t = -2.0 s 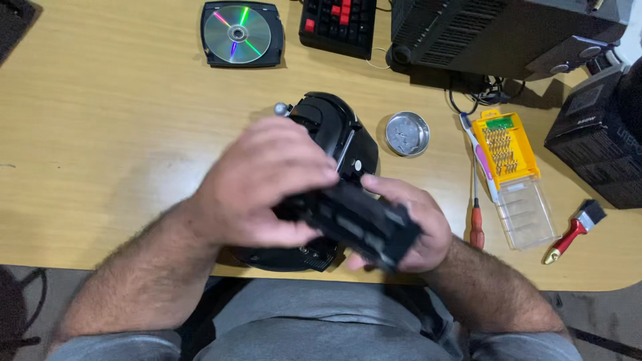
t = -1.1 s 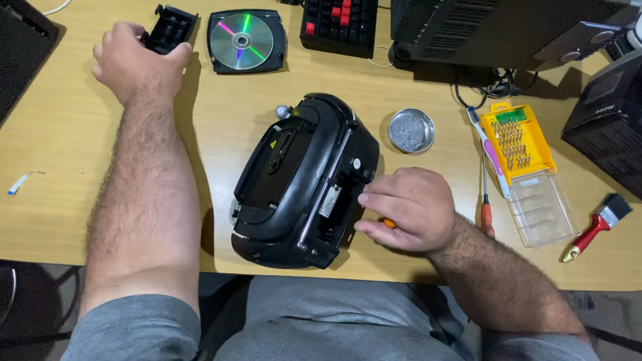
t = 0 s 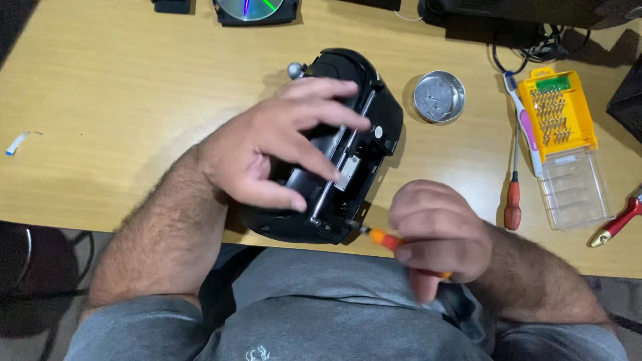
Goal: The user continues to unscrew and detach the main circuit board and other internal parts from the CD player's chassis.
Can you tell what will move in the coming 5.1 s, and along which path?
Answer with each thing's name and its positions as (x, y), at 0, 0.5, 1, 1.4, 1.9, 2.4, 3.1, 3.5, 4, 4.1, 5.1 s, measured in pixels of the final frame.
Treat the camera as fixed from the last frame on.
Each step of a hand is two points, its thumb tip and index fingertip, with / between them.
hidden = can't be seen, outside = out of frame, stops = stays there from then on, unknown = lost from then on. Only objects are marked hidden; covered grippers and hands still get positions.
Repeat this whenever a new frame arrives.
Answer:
orange and red bit screwdriver: (391, 243) (371, 246) (372, 247) (371, 248) (366, 253) (338, 249) (348, 243) (365, 252) (362, 254) stops
left hand: (305, 212)/(340, 185) (314, 211)/(338, 193) (313, 209)/(339, 191) (309, 182)/(334, 154) (313, 180)/(335, 151) (313, 175)/(332, 150) stops
right hand: (422, 305)/(401, 258) (401, 297)/(391, 264) (396, 298)/(389, 262) (390, 302)/(388, 262) (397, 283)/(377, 256) (381, 319)/(372, 320) (397, 296)/(398, 294) (408, 297)/(396, 296) (409, 297)/(403, 295) (398, 297)/(401, 305) (409, 305)/(397, 306)

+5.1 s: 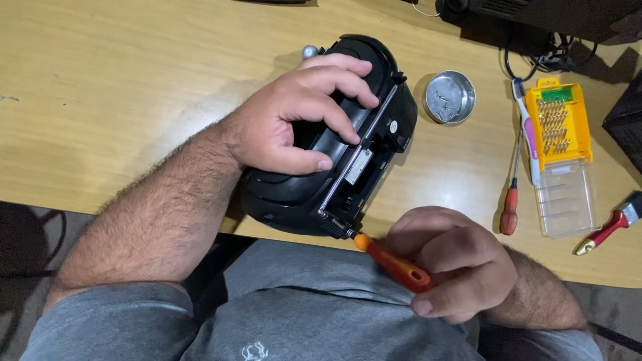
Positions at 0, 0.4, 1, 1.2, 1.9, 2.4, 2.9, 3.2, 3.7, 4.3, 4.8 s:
silver telescopic antenna: (357, 150) (357, 150) (357, 150) (357, 150) (357, 150) (357, 150) (357, 150) (357, 150) (357, 150) (349, 130) (297, 92)
left hand: (333, 168)/(353, 144) (333, 169)/(356, 145) (334, 171)/(357, 148) (335, 171)/(356, 148) (335, 172)/(357, 148) (336, 172)/(358, 146) (335, 173)/(357, 147) (337, 175)/(359, 149) (326, 230)/(360, 213) (334, 226)/(339, 209) (338, 207)/(323, 214)
right hand: (433, 311)/(419, 312) (405, 297)/(432, 306) (403, 310)/(421, 303) (418, 302)/(418, 297) (402, 308)/(416, 309) (398, 321)/(422, 300) (400, 331)/(434, 283) (420, 295)/(421, 301) (396, 302)/(398, 306) (389, 322)/(399, 305) (411, 306)/(392, 311)

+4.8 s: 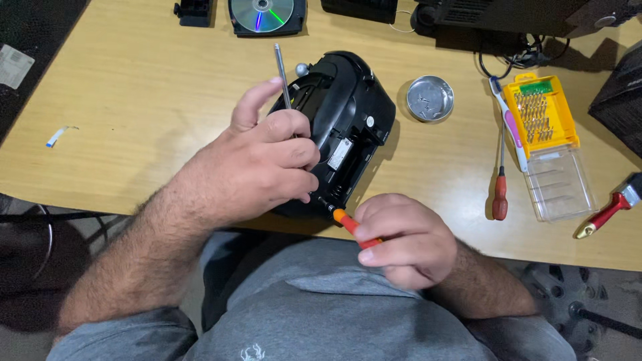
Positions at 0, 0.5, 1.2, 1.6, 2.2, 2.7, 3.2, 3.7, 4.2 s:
orange and red bit screwdriver: (351, 225) (344, 221) (336, 216) (334, 221) (346, 221) (343, 225) (331, 210) (339, 215) (346, 221)
silver telescopic antenna: (287, 102) (286, 105) (294, 106) (308, 109) (297, 110) (299, 110) stops
left hand: (323, 189)/(309, 194) (315, 167)/(310, 190) (301, 186)/(294, 174) (311, 189)/(298, 189) (307, 186)/(293, 189) (309, 185)/(296, 188) stops
right hand: (379, 259)/(363, 263) (374, 261)/(361, 262) (366, 255)/(352, 253) (347, 258)/(350, 252) (341, 263)/(348, 247) (346, 268)/(347, 256) (360, 272)/(346, 270) (358, 251)/(355, 252) (347, 254)/(361, 253)

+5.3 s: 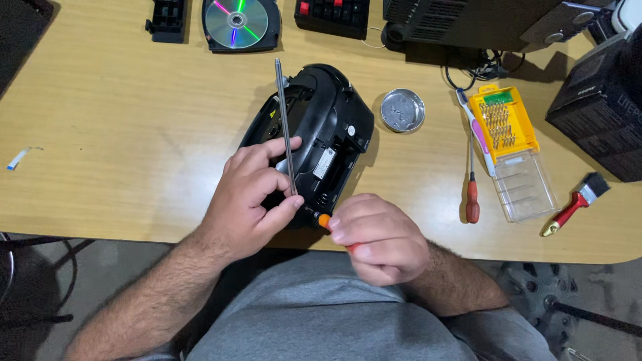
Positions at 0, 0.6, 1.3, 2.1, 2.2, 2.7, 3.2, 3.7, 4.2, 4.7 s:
orange and red bit screwdriver: (328, 223) (336, 226) (337, 225) (345, 227) (347, 227) (441, 159) (447, 100) (460, 105) (436, 124) (431, 126)
silver telescopic antenna: (286, 128) (289, 129) (273, 127) (223, 135) (223, 134) (199, 112) (169, 78) (181, 78) (148, 63) (191, 37)
left hand: (300, 203)/(290, 204) (300, 204)/(289, 206) (295, 197)/(282, 203) (270, 188)/(276, 196) (271, 189)/(275, 194) (254, 173)/(259, 179) (219, 121)/(225, 127) (232, 125)/(240, 131) (203, 108)/(211, 107) (196, 87)/(195, 82)
right hand: (352, 244)/(358, 255) (353, 256)/(358, 259) (358, 258)/(358, 259) (362, 250)/(367, 257) (366, 248)/(374, 256) (463, 162)/(477, 168) (455, 105)/(459, 89) (467, 111)/(480, 94) (441, 121)/(449, 110) (436, 126)/(439, 112)

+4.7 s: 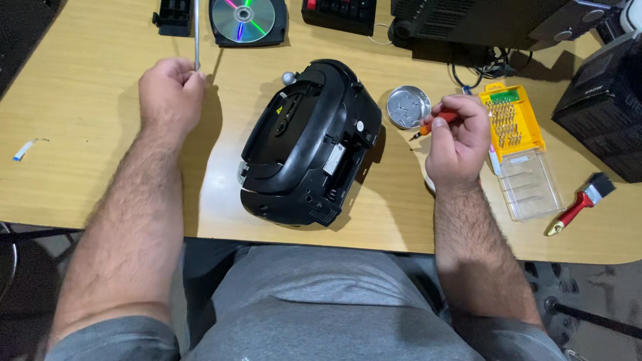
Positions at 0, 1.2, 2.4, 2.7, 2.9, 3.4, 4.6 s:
orange and red bit screwdriver: (436, 121) (431, 126) (394, 168) (372, 183) (374, 180) (377, 183) (387, 175)
silver telescopic antenna: (197, 30) (208, 14) (201, 33) stops
black CD player top assembly with circuit boards: (294, 136) (294, 136) (294, 136) (295, 132) (295, 130) (308, 135) (321, 135)
black CD player rear housing: (348, 163) (348, 163) (348, 163) (347, 162) (349, 163) (369, 161) (375, 159)
left hand: (200, 81)/(200, 75) (199, 58)/(196, 58) (273, 125)/(267, 106) (282, 142)/(276, 105) (288, 138)/(277, 89) (285, 132)/(291, 100) (280, 139)/(301, 112)
right hand: (442, 122)/(445, 108) (435, 125)/(434, 112) (367, 172)/(368, 167) (347, 191)/(349, 187) (349, 191)/(351, 185) (358, 199)/(364, 189) (360, 193)/(380, 186)

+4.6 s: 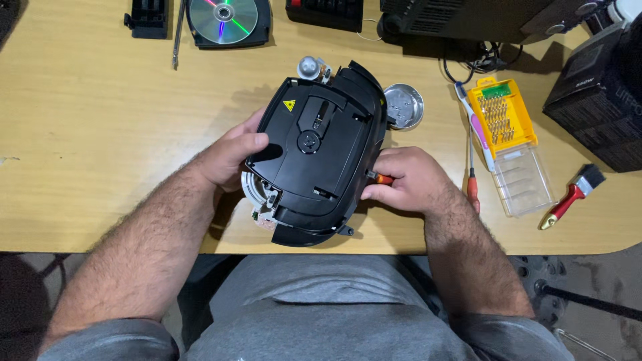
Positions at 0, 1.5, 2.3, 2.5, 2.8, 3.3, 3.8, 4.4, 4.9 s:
black CD player top assembly with circuit boards: (315, 147) (304, 140) (303, 139) (304, 139) (302, 139) (285, 126) (258, 114) (263, 121) (264, 131)
black CD player rear housing: (370, 163) (362, 153) (365, 151) (365, 151) (366, 151) (364, 155) (362, 146) stops
left hand: (271, 150)/(292, 117) (253, 141)/(273, 111) (255, 136)/(276, 114) (259, 135)/(279, 111) (258, 135)/(278, 116) (233, 121)/(262, 117) (208, 110)/(242, 98) (213, 113)/(249, 98) (207, 115)/(249, 94)
right hand: (356, 199)/(376, 190) (367, 157)/(353, 161) (372, 156)/(358, 163) (373, 155)/(361, 164) (377, 155)/(363, 162) (386, 147)/(368, 147) (390, 142)/(373, 148) (367, 167)/(368, 157) (337, 176)/(351, 177)

